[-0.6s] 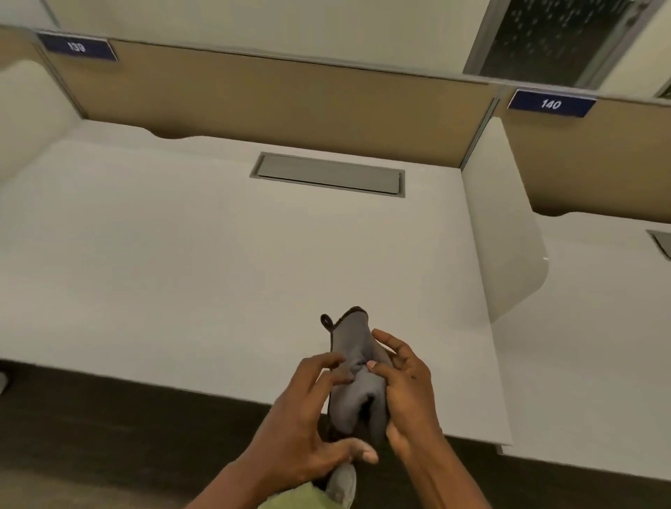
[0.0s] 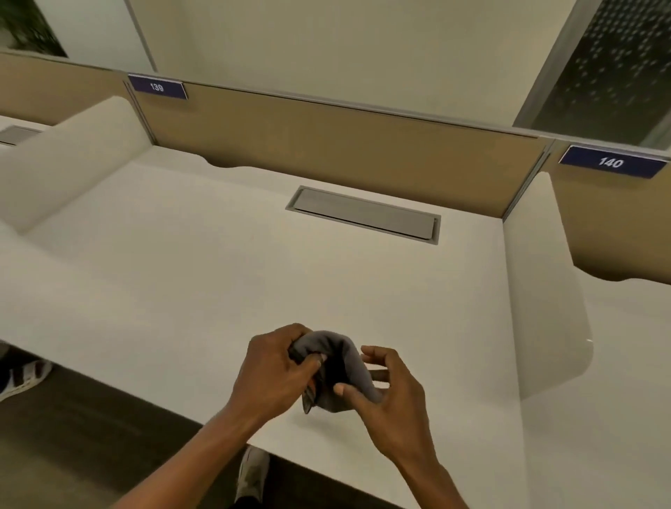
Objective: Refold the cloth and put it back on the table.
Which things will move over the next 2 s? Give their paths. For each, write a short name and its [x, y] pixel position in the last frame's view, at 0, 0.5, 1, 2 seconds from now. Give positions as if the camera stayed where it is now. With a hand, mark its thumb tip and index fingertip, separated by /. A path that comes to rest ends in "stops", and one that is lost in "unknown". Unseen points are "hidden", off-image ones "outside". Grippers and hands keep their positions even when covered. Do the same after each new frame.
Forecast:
gray cloth with dark trim: [335, 369] [275, 289] [249, 177] [259, 227]
left hand: [318, 352]/[322, 345] [244, 264]/[249, 258] [206, 185]/[215, 177] [235, 234]/[236, 216]
right hand: [333, 387]/[359, 351] [316, 278]/[314, 274] [284, 190]/[279, 183] [257, 254]/[268, 239]

